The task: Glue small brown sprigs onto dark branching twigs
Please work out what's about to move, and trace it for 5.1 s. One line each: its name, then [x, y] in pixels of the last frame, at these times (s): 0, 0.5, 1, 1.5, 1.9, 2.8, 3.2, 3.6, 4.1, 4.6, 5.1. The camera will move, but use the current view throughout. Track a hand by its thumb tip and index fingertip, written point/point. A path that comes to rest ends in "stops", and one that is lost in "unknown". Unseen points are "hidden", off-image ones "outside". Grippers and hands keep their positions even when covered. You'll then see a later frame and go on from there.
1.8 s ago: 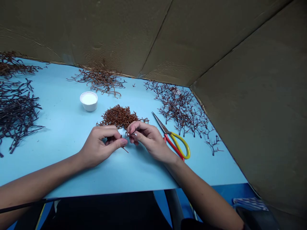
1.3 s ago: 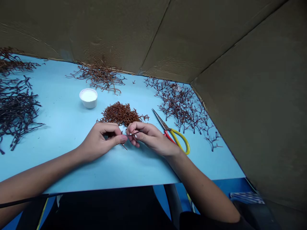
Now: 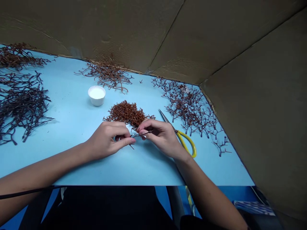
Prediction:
dark branching twig: [134, 135] [134, 136] [134, 136] [134, 135] [130, 135] [130, 131] stops
small brown sprig: hidden hidden hidden hidden [143, 133] [140, 128] [138, 126] [136, 127] [135, 129] stops
left hand: [134, 139]/[127, 143] [134, 139]/[128, 144] [134, 138]/[128, 143] [134, 137]/[127, 142] [131, 134]/[127, 137] [131, 133]/[126, 134] [129, 130]/[124, 135] stops
right hand: [138, 131]/[139, 133] [138, 132]/[138, 134] [137, 132]/[138, 135] [137, 132]/[137, 134] [148, 134]/[146, 132] [143, 130]/[147, 129] [138, 128]/[142, 128] [136, 128]/[140, 128] [134, 129]/[139, 129] [134, 129]/[138, 130] [141, 126]/[135, 128]

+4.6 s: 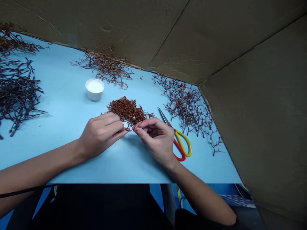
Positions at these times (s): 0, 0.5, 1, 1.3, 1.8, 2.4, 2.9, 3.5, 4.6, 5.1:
small brown sprig: hidden hidden hidden hidden hidden hidden [152, 124] [144, 120] [146, 119] [135, 120]
left hand: [128, 128]/[121, 135] [128, 128]/[122, 133] [127, 127]/[121, 134] [127, 128]/[121, 134] [127, 128]/[119, 135] [129, 123]/[123, 127] [131, 124]/[121, 130] [132, 128]/[122, 132] [130, 126]/[129, 115] [127, 121]/[130, 123]
right hand: [133, 127]/[138, 127] [141, 124]/[135, 125] [135, 133]/[133, 124] [133, 132]/[133, 126] [131, 133]/[132, 128] [152, 132]/[148, 128] [155, 123]/[152, 125] [150, 116]/[152, 115] [147, 118]/[145, 120] [138, 120]/[134, 121]

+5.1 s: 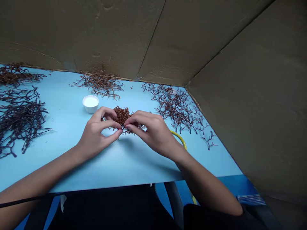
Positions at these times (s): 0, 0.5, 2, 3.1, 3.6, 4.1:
dark branching twig: [123, 130] [120, 135] [121, 144] [118, 147] stops
small brown sprig: [125, 126] [129, 122] [124, 131] stops
left hand: [120, 128]/[122, 129] [120, 127]/[120, 129] [124, 133]/[120, 136] stops
right hand: [127, 125]/[125, 127] [128, 120]/[129, 118] [124, 130]/[126, 125] [123, 134]/[124, 127] stops

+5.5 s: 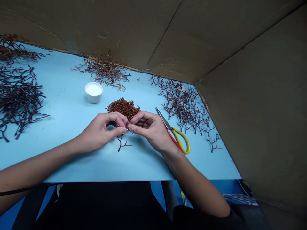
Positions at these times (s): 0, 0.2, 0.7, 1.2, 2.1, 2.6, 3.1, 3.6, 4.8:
dark branching twig: [122, 141] [121, 141] [120, 141] [119, 140] [124, 139] [123, 138] [121, 134] hidden [119, 125]
left hand: [128, 129]/[124, 133] [128, 129]/[123, 132] [127, 129]/[123, 132] [127, 129]/[123, 132] [129, 123]/[124, 128] [127, 123]/[125, 128] [124, 124]/[123, 127] [122, 125]/[123, 127] [120, 113]/[116, 117]
right hand: [128, 130]/[132, 123] [127, 130]/[132, 123] [126, 130]/[132, 123] [125, 130]/[131, 123] [128, 128]/[126, 123] [130, 127]/[129, 123] [128, 126]/[128, 128] [125, 129]/[125, 130] [122, 134]/[123, 130]

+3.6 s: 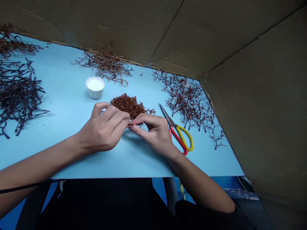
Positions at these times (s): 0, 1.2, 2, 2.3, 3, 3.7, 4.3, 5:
dark branching twig: hidden [123, 122] [230, 159] [227, 155] [217, 145] stops
left hand: [126, 122]/[127, 124] [124, 109]/[120, 114] [119, 105]/[114, 91] [109, 98]/[103, 84] [9, 5]/[31, 53] [35, 88]/[40, 81] outside [17, 63]/[23, 58]
right hand: [129, 126]/[129, 127] [126, 131]/[127, 127] [215, 148]/[213, 150] [214, 146]/[217, 147] [122, 118]/[119, 112] [125, 113]/[121, 112] [122, 121]/[119, 121] [120, 119]/[115, 119]

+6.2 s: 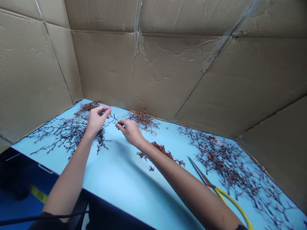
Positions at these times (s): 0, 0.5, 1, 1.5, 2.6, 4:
dark branching twig: [113, 119] [122, 125] [127, 142] [127, 136] [129, 131] [129, 130]
left hand: [112, 111]/[112, 111] [122, 119]/[121, 121] [129, 132]/[128, 134] [126, 134]/[126, 136] [129, 129]/[128, 131] [129, 128]/[128, 130]
right hand: [117, 125]/[117, 129] [126, 130]/[126, 135] [135, 143]/[134, 147] [142, 137]/[140, 142] [143, 131]/[142, 132] [138, 127]/[136, 131]

